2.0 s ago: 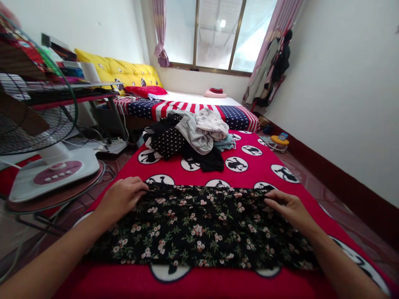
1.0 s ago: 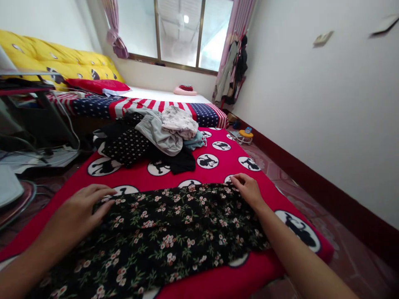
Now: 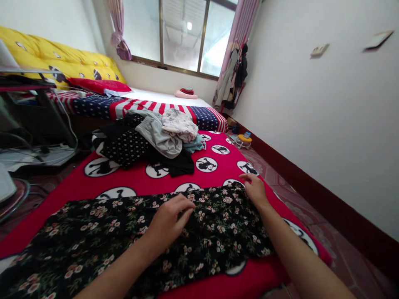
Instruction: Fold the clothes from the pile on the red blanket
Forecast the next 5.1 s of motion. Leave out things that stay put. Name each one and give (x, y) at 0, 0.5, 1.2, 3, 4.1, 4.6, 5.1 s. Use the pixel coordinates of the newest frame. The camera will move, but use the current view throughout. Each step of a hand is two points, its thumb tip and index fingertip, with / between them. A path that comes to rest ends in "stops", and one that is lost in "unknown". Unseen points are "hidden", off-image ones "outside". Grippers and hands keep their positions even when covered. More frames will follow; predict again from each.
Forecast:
black floral garment: (140, 233) (152, 249) (179, 231) (196, 225) (223, 228) (224, 227) (221, 229)
left hand: (190, 210)/(196, 211) (185, 203)/(187, 196) (143, 206)/(145, 194) (96, 205)/(109, 203) (206, 237)/(221, 221) (213, 253)/(219, 219) (204, 219)/(201, 200)
right hand: (246, 185)/(239, 178) (240, 189)/(239, 190) (187, 215)/(185, 211) (194, 192)/(195, 181) (248, 181)/(247, 182) (252, 189)/(252, 191) (260, 223)/(263, 228)

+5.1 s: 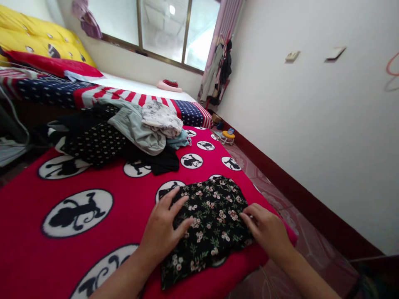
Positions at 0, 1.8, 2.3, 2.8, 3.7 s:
black floral garment: (206, 223) (241, 183) (230, 118) (205, 140) (205, 140)
left hand: (190, 215)/(187, 196) (179, 183)/(181, 176) stops
right hand: (242, 213)/(244, 218) (238, 185)/(236, 186) (244, 90)/(246, 90) unknown

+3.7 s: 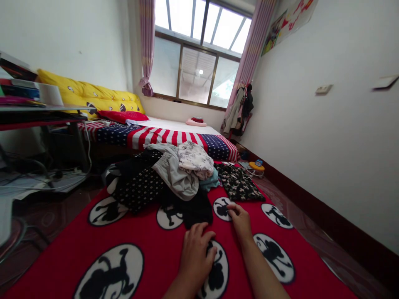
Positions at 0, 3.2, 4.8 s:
white garment with gray flower print: (195, 159) (201, 231) (192, 251)
left hand: (212, 248)/(217, 236) (180, 218)/(176, 208) unknown
right hand: (229, 209)/(227, 207) (229, 209)/(227, 205) (262, 213)/(259, 202)

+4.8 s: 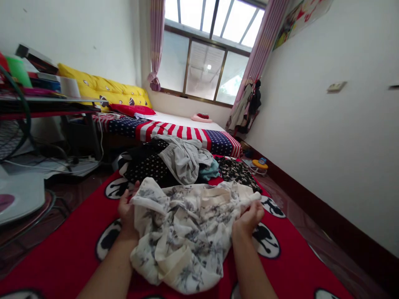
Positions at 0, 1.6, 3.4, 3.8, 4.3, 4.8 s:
white garment with gray flower print: (190, 228) (195, 209) (166, 248) (197, 254) (194, 256) (195, 235)
right hand: (254, 197)/(253, 189) (237, 190)/(247, 175) (218, 228)/(221, 225) (279, 224)/(291, 220) (221, 208)/(233, 196) (231, 181)/(237, 172)

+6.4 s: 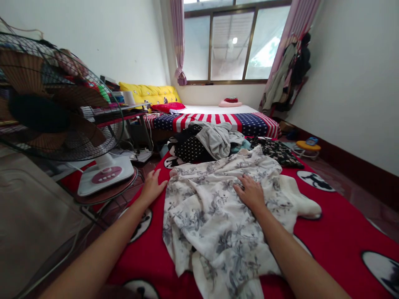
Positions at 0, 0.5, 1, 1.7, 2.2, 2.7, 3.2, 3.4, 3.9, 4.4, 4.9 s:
white garment with gray flower print: (224, 212) (225, 211) (227, 206) (227, 207) (211, 211) (213, 209) (216, 209) (216, 209) (211, 210) (216, 203) (214, 206)
left hand: (168, 181)/(168, 173) (198, 179)/(195, 172) (171, 156)/(168, 154) (158, 201)/(169, 203) (129, 209)/(130, 213) (180, 181)/(177, 165) (175, 198)/(182, 183) (184, 194)/(191, 189) (207, 172)/(209, 166) (217, 181)/(211, 170) (214, 178)/(211, 171)
right hand: (236, 185)/(238, 178) (236, 185)/(238, 179) (236, 185)/(238, 179) (236, 185)/(237, 179) (234, 186)/(237, 180) (236, 185)/(237, 180) (237, 185)/(237, 181) (237, 185)/(237, 181) (237, 186)/(236, 180) (248, 182)/(245, 180) (286, 197)/(285, 188)

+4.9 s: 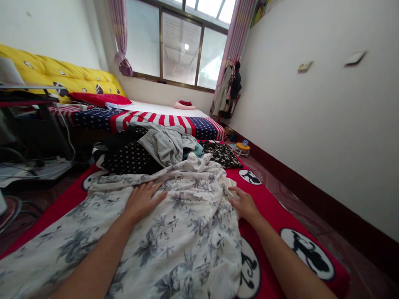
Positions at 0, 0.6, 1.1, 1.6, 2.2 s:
white garment with gray flower print: (165, 228) (162, 236) (154, 244) (152, 221) (157, 214)
left hand: (165, 192)/(161, 183) (159, 197)/(158, 185) (159, 199)/(160, 187) (117, 228)/(123, 220) (178, 216)/(172, 196)
right hand: (233, 198)/(232, 189) (234, 237)/(225, 228) outside (217, 223)/(217, 217) (240, 230)/(236, 227)

